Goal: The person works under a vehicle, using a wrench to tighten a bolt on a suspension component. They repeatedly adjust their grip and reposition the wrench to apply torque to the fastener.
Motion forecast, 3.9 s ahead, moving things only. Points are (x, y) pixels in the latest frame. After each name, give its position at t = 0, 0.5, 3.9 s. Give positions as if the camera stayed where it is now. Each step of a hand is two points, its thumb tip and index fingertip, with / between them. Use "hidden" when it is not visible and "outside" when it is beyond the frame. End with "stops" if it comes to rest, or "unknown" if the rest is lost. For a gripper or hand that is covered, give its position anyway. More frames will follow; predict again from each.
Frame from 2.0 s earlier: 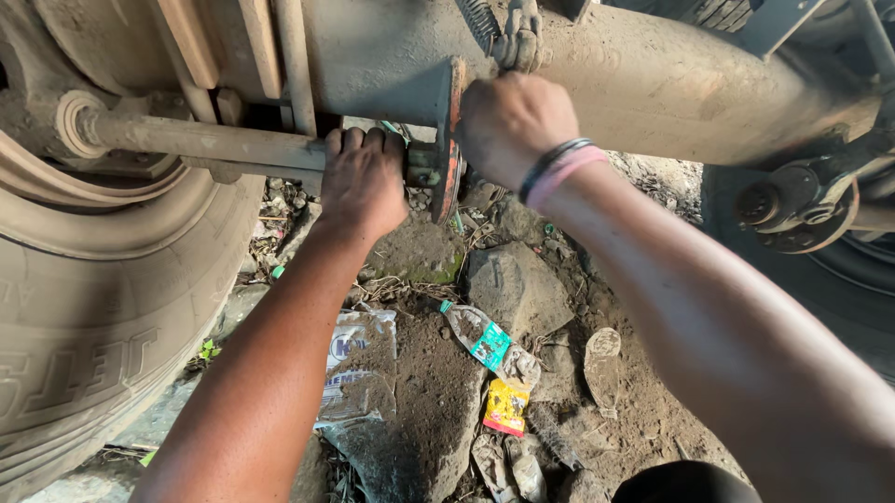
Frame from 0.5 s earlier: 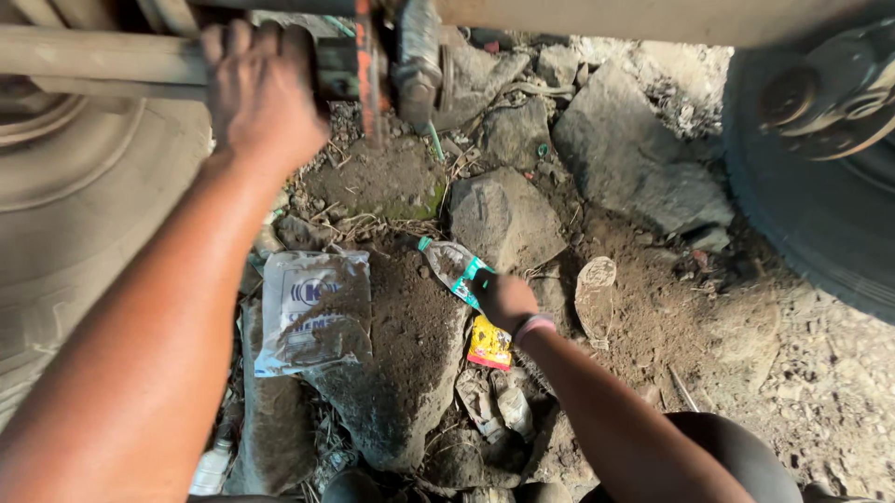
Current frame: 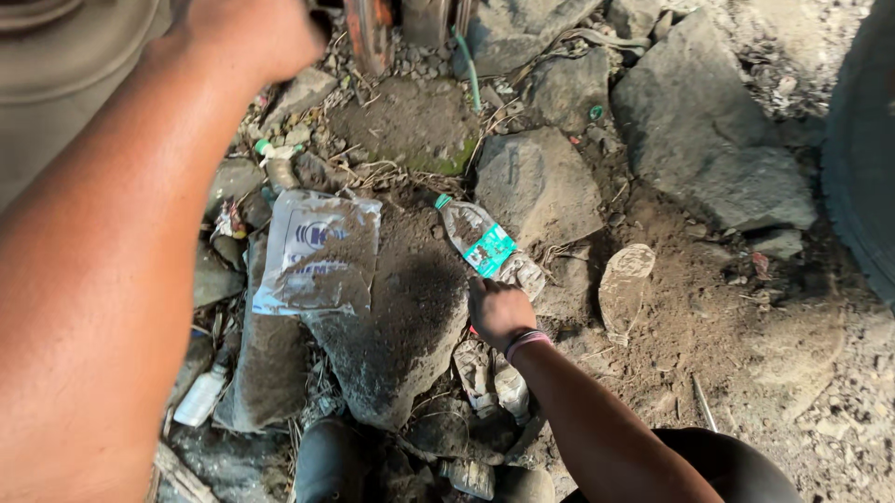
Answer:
right hand: (477, 296)/(480, 286) (475, 340)/(473, 306) (488, 318)/(495, 327)

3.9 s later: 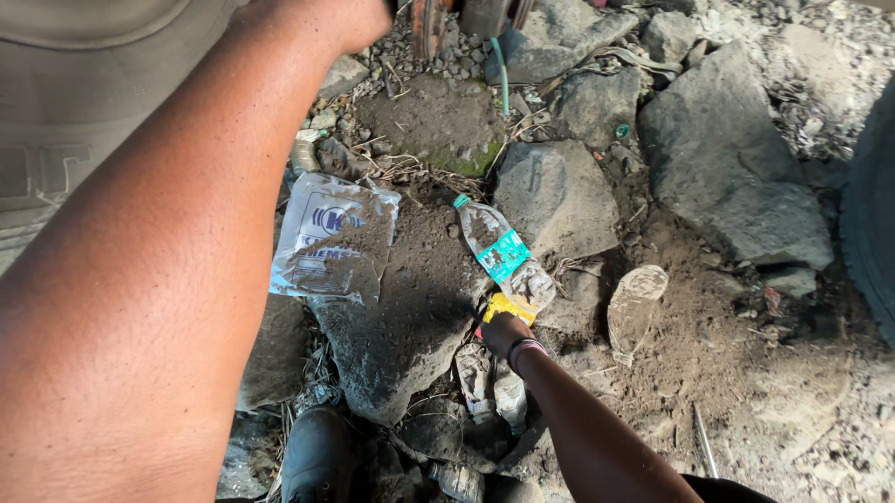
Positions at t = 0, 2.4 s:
right hand: (486, 329)/(492, 340) (476, 308)/(495, 339)

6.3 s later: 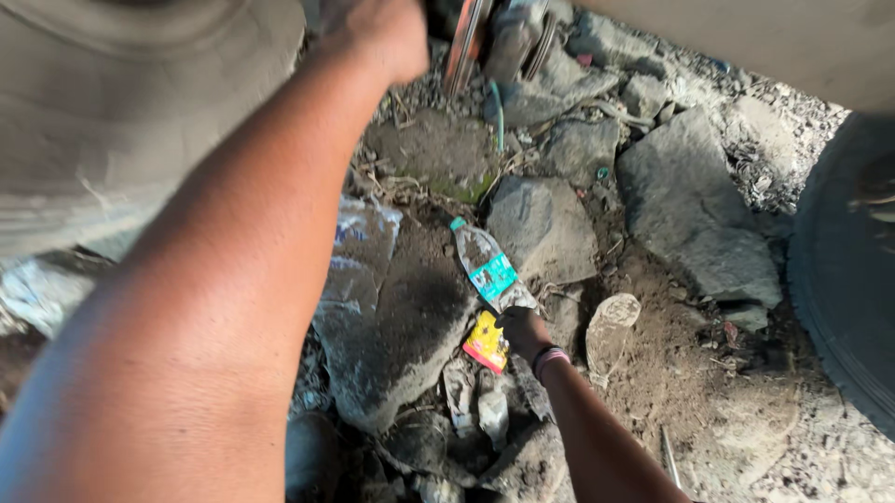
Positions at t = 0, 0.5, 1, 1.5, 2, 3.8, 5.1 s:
slim flat metal wrench: hidden (503, 202) (485, 95) (491, 73) (522, 98) hidden (494, 130)
left hand: (408, 47)/(404, 20) (404, 49)/outside (403, 64)/outside (407, 52)/outside (409, 75)/outside unknown
right hand: (500, 318)/(497, 324) (502, 239)/(497, 235) (477, 118)/(470, 122) (485, 107)/(494, 101) (519, 130)/(523, 129) (475, 328)/(477, 342) (479, 170)/(476, 178)

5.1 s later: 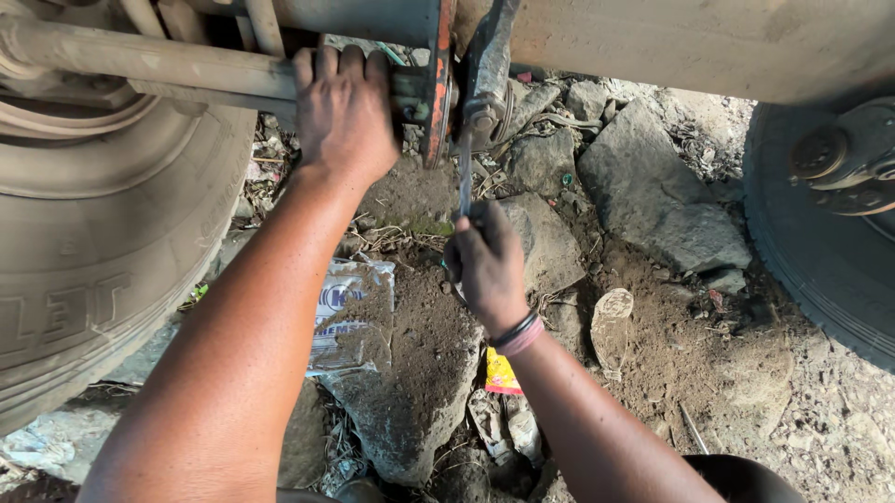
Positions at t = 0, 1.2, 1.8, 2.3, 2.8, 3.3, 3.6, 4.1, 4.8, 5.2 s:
slim flat metal wrench: (464, 182) (450, 172) (447, 169) (445, 171) (443, 174) (441, 176) (442, 172) (442, 169) (448, 161) (444, 158)
right hand: (460, 219)/(458, 225) (457, 195)/(452, 209) (455, 185)/(449, 190) (465, 167)/(462, 176) (465, 184)/(466, 193) (448, 195)/(443, 205) (440, 180)/(430, 194) (442, 190)/(439, 198) (455, 176)/(450, 182) (448, 172)/(446, 181)

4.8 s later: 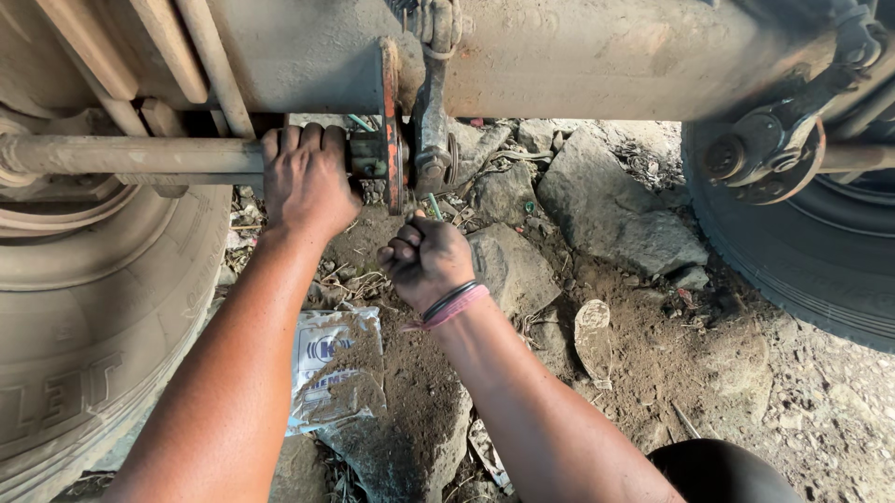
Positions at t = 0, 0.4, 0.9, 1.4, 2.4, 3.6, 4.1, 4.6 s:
slim flat metal wrench: (415, 204) (412, 202) (416, 215) (418, 211) (424, 199) (421, 187) (429, 126) (426, 148)
right hand: (424, 215)/(420, 222) (418, 213)/(416, 221) (421, 238)/(416, 250) (424, 235)/(423, 244) (426, 219)/(429, 219) (428, 228)/(433, 220) (456, 181)/(461, 161) (441, 148)/(447, 148)

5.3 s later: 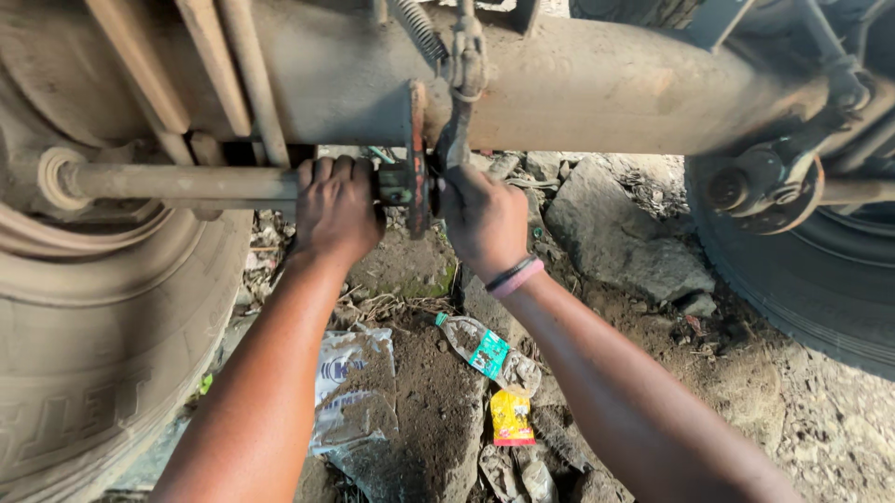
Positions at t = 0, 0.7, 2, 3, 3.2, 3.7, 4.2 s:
right hand: (445, 180)/(448, 180) (441, 170)/(445, 174) (452, 159)/(452, 162) (448, 159)/(458, 161) (443, 163)/(451, 165) (433, 176)/(449, 180) (508, 210)/(507, 221)

